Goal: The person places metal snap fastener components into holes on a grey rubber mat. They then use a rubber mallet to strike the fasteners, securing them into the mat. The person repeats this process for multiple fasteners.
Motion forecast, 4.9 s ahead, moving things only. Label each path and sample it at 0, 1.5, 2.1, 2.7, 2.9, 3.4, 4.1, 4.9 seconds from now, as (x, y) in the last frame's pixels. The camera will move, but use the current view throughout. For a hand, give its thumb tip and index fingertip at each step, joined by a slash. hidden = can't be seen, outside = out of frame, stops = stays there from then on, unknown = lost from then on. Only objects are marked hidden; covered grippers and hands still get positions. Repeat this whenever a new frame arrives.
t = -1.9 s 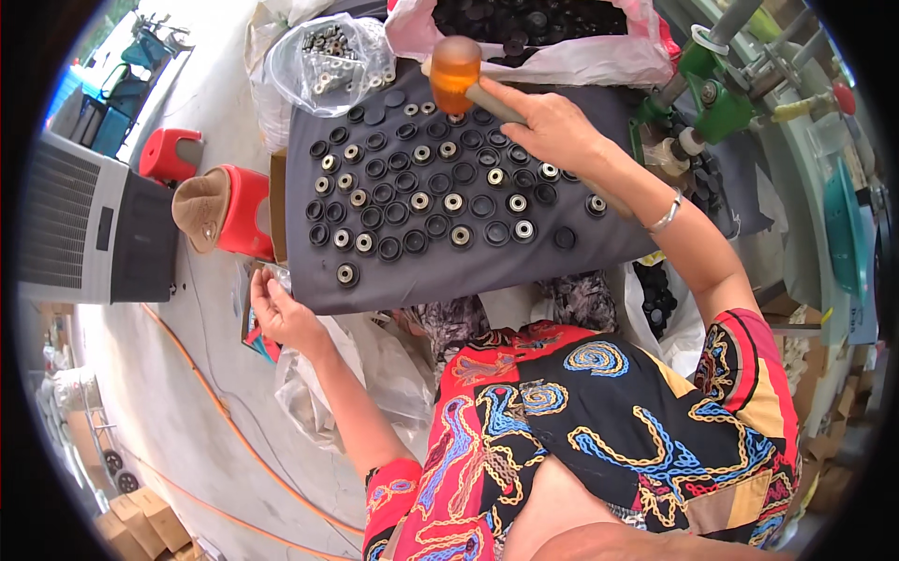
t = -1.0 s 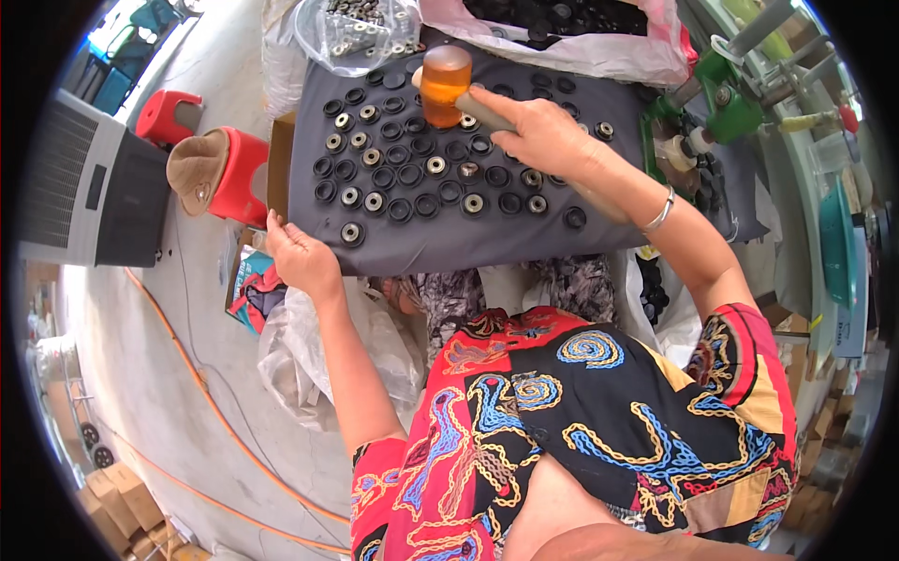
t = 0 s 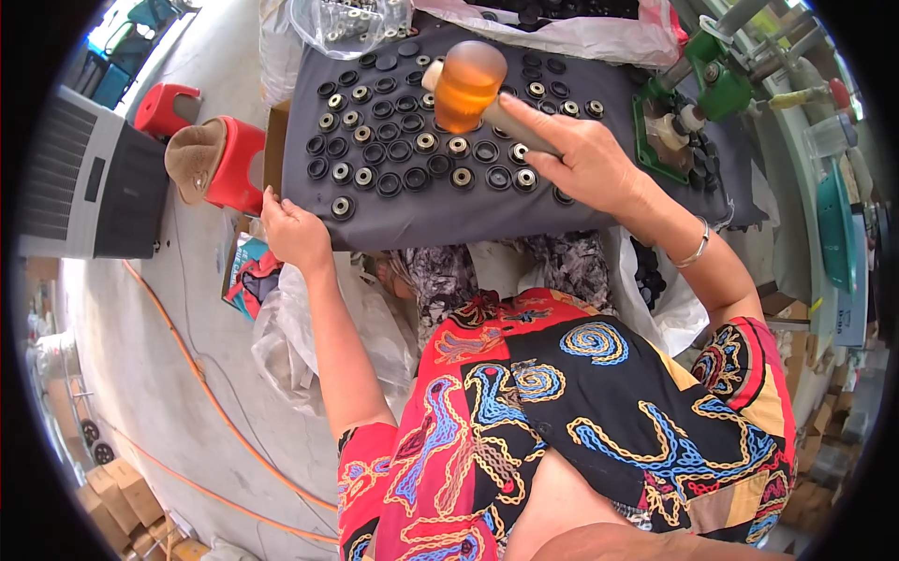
mallet with amber head and wooden handle: (500, 116) (380, 144) (360, 153) (369, 107) (391, 121) (372, 97) (340, 102) (349, 77)
right hand: (531, 156)/(506, 94) (432, 172)/(384, 126) (401, 175)/(355, 130) (411, 130)/(369, 84) (425, 141)/(382, 98) (403, 114)/(360, 78) (372, 114)/(335, 80) (370, 90)/(336, 55)

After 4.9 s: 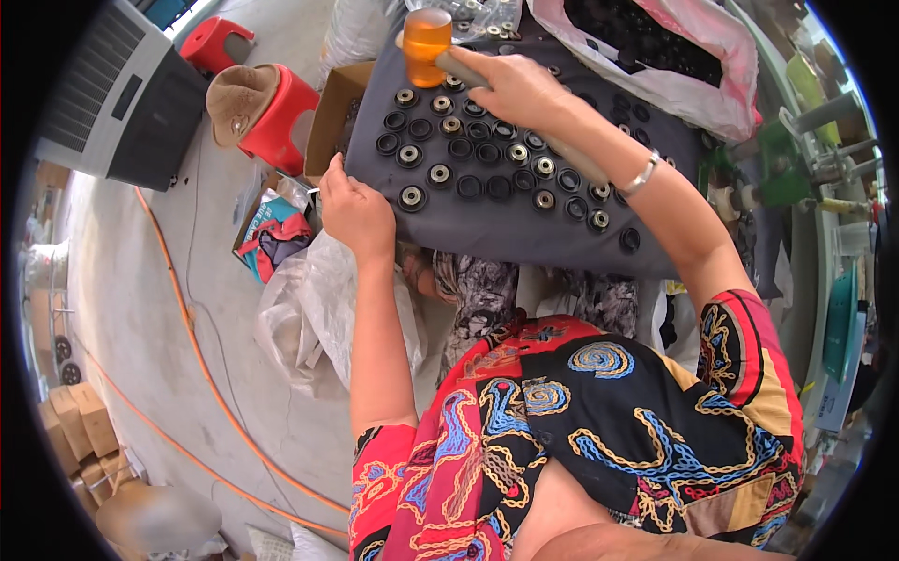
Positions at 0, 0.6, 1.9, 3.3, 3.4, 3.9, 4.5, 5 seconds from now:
mallet with amber head and wooden handle: (455, 66) (446, 63) (555, 55) (565, 59) (576, 47) (595, 95) (612, 147) (622, 153)
right hand: (473, 86)/(447, 40) (472, 86)/(443, 39) (573, 90)/(561, 34) (576, 87)/(570, 38) (585, 80)/(580, 32) (608, 120)/(603, 74) (626, 189)/(623, 134) (630, 192)/(632, 141)

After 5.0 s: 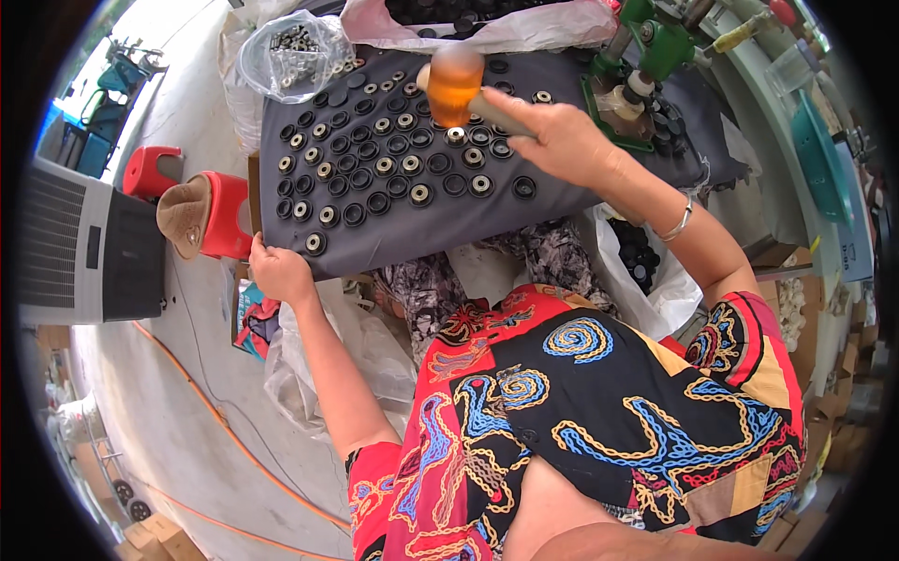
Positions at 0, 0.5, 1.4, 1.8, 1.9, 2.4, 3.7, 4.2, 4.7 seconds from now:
mallet with amber head and wooden handle: (486, 108) (483, 128) (509, 119) (472, 120) (455, 125) (485, 150) (480, 173) (444, 169) (567, 141)
right hand: (517, 143)/(489, 90) (515, 154)/(484, 107) (521, 166)/(530, 145) (498, 147)/(476, 93) (487, 151)/(462, 102) (516, 174)/(488, 127) (509, 206)/(481, 153) (482, 190)/(448, 144) (586, 176)/(570, 125)

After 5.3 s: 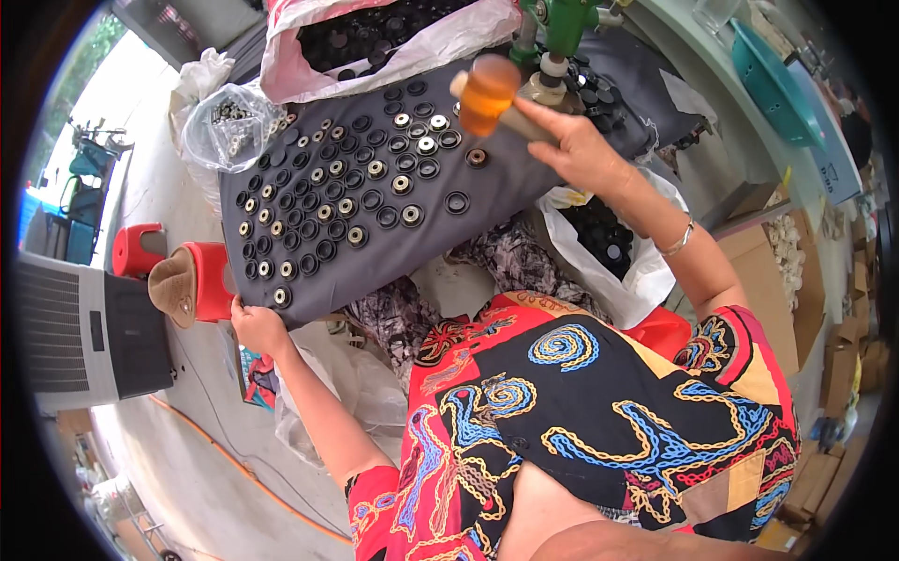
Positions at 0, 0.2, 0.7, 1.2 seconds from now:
mallet with amber head and wooden handle: (515, 118) (495, 88) (461, 107) (548, 134)
right hand: (533, 147)/(515, 98) (514, 119)/(497, 70) (482, 133)/(457, 90) (558, 166)/(556, 132)

